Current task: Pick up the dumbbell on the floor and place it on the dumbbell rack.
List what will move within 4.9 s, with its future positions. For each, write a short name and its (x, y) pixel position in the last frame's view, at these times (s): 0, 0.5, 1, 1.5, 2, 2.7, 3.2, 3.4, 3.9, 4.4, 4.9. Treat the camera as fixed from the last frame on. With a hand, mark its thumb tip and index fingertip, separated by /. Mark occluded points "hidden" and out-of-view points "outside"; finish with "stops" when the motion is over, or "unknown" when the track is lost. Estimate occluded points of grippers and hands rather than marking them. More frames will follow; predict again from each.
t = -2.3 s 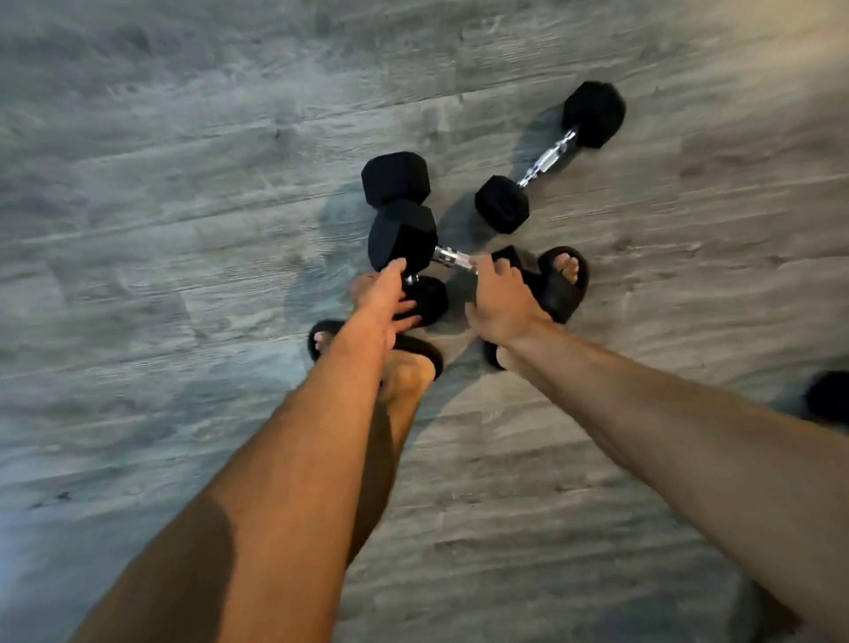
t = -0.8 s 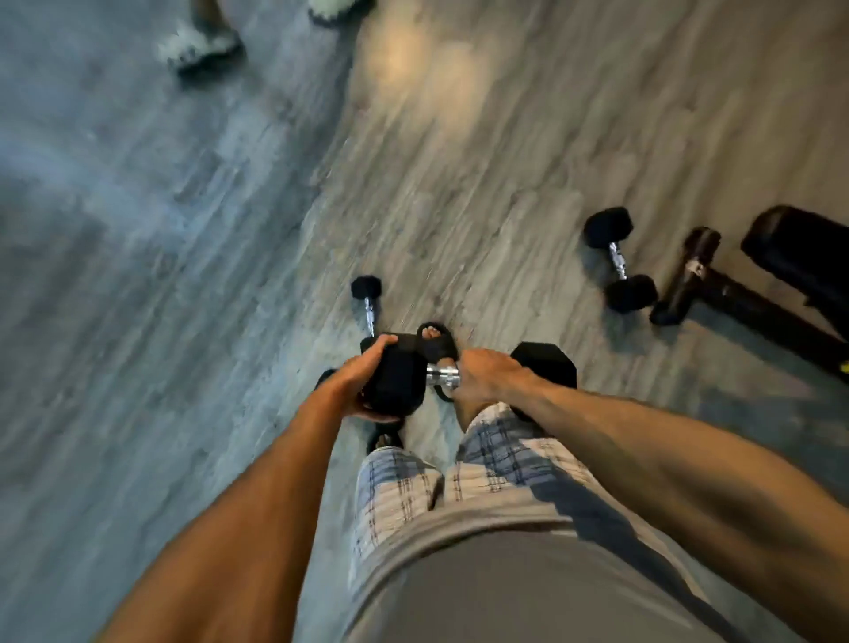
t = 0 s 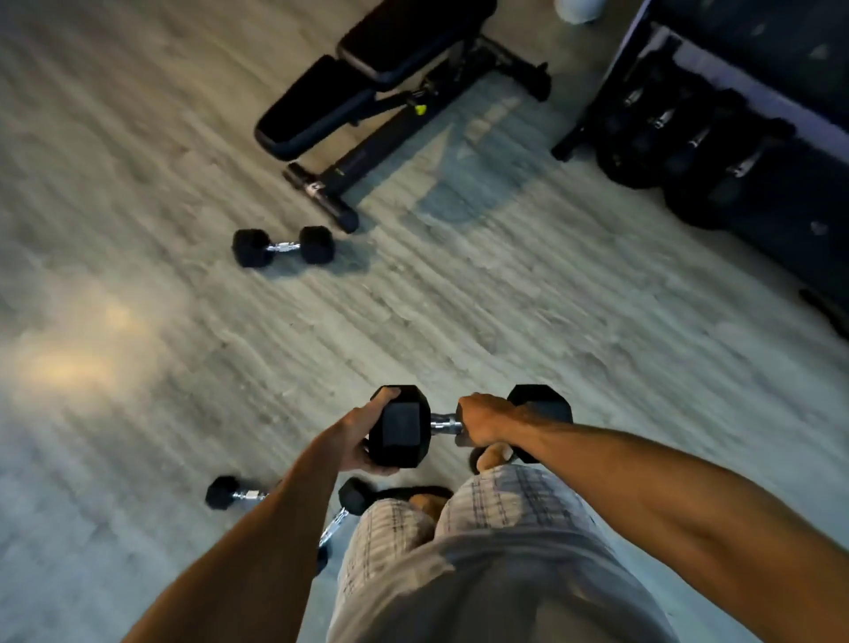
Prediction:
large black hex dumbbell: (464, 424) (605, 377) (714, 318) (796, 267) outside outside outside outside outside outside outside
left hand: (405, 393)/(403, 429) (592, 313)/(572, 344) (724, 244)/(694, 264) (833, 191)/(790, 207) outside outside outside outside outside outside outside
right hand: (460, 443)/(464, 426) (603, 387)/(606, 381) (711, 319)/(712, 321) (795, 263)/(790, 269) outside outside outside outside outside outside outside

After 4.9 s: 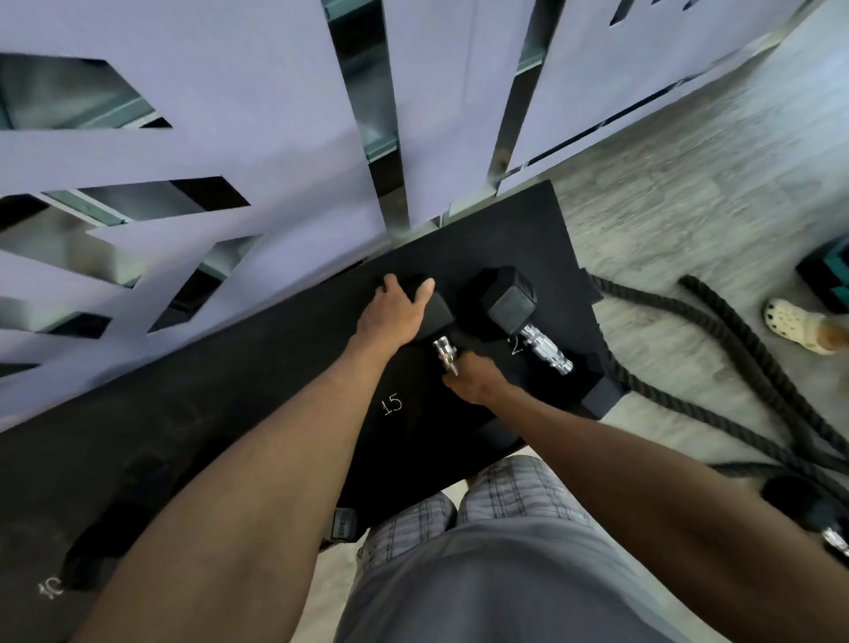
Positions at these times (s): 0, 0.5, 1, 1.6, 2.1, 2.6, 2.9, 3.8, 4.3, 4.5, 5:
left hand: (427, 282)/(392, 282) (441, 489)/(428, 475) outside outside outside outside outside outside outside outside outside
right hand: (448, 380)/(461, 367) (483, 528)/(490, 515) outside outside outside outside outside outside outside outside outside

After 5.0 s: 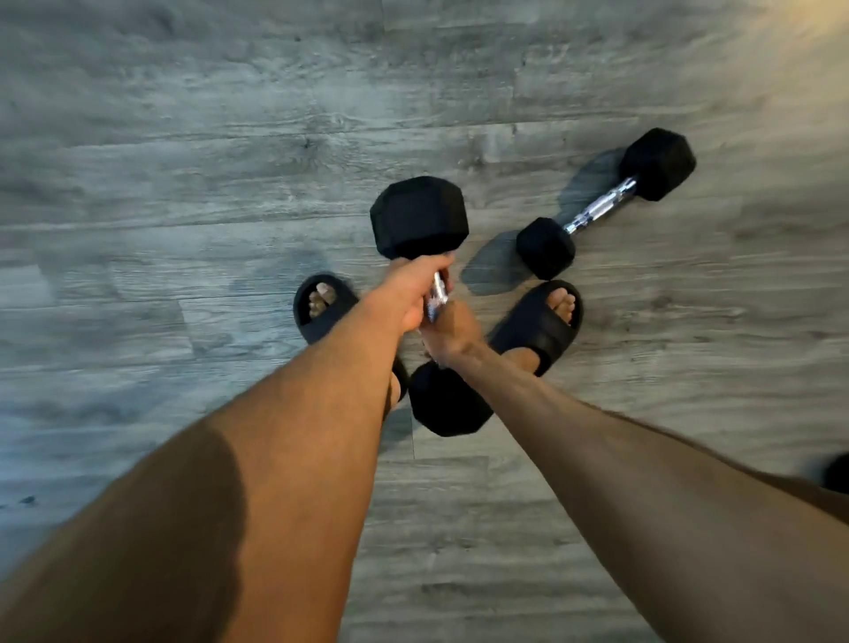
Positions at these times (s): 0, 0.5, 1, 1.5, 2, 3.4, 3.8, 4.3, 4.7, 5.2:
medium black hex dumbbell: (436, 305) hidden hidden outside outside outside outside outside outside outside

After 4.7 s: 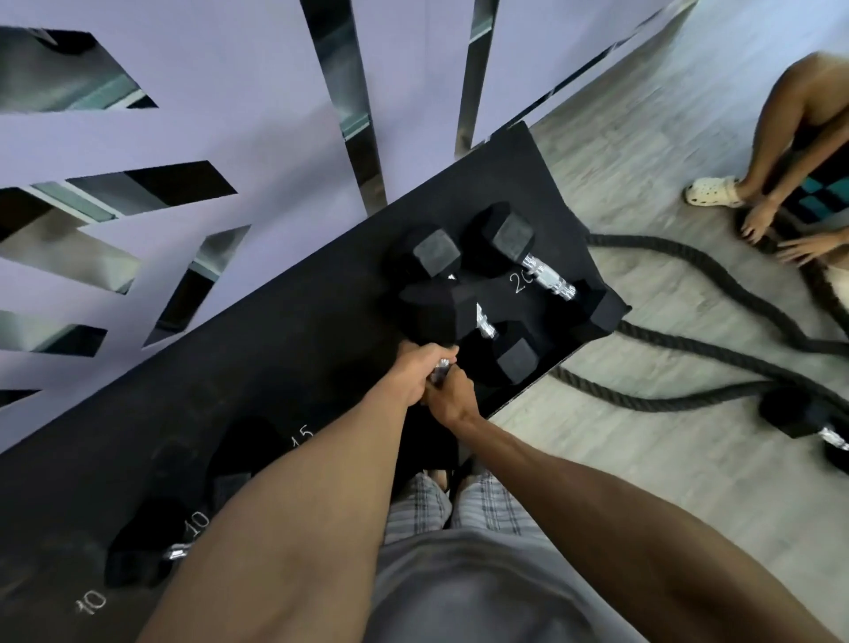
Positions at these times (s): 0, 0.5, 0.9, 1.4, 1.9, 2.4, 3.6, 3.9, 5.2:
medium black hex dumbbell: (439, 378) (427, 377) (406, 376) stops
left hand: (462, 353)/(443, 351) (445, 351)/(425, 348) (419, 345)/(408, 353) (417, 371)/(401, 369) (532, 461)/(519, 455) outside outside outside outside
right hand: (423, 380)/(429, 377) (417, 378)/(426, 365) (401, 378)/(409, 364) (407, 383)/(413, 373) (571, 508)/(565, 498) outside outside outside outside

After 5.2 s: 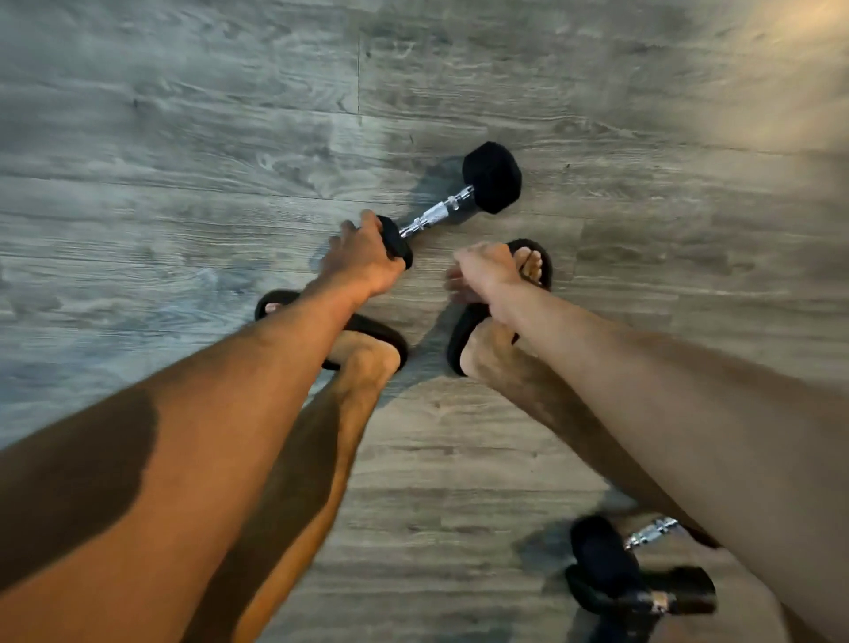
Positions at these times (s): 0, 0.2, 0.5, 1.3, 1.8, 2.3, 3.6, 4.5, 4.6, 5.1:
small black hex dumbbell: (438, 213) (437, 213) (435, 214) outside hidden hidden outside outside outside outside
left hand: (401, 263)/(378, 236) (419, 270)/(382, 222) (412, 267)/(385, 218) outside unknown
right hand: (454, 258)/(449, 266) (440, 207)/(435, 221) (433, 197)/(426, 204) outside unknown

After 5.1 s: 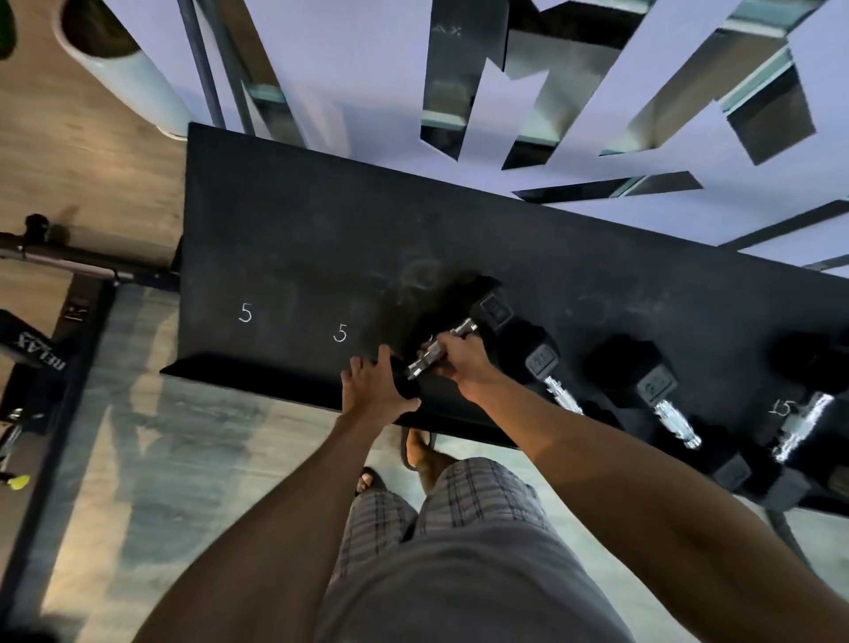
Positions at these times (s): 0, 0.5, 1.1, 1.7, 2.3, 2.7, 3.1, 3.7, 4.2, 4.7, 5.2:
small black hex dumbbell: (440, 349) (437, 344) (416, 382) hidden hidden hidden hidden hidden hidden hidden hidden
left hand: (419, 402)/(389, 356) (413, 396)/(384, 345) (265, 520)/(255, 506) outside outside outside outside outside outside outside outside
right hand: (436, 343)/(431, 343) (436, 339)/(430, 341) (321, 488)/(329, 488) outside outside outside outside outside outside outside outside

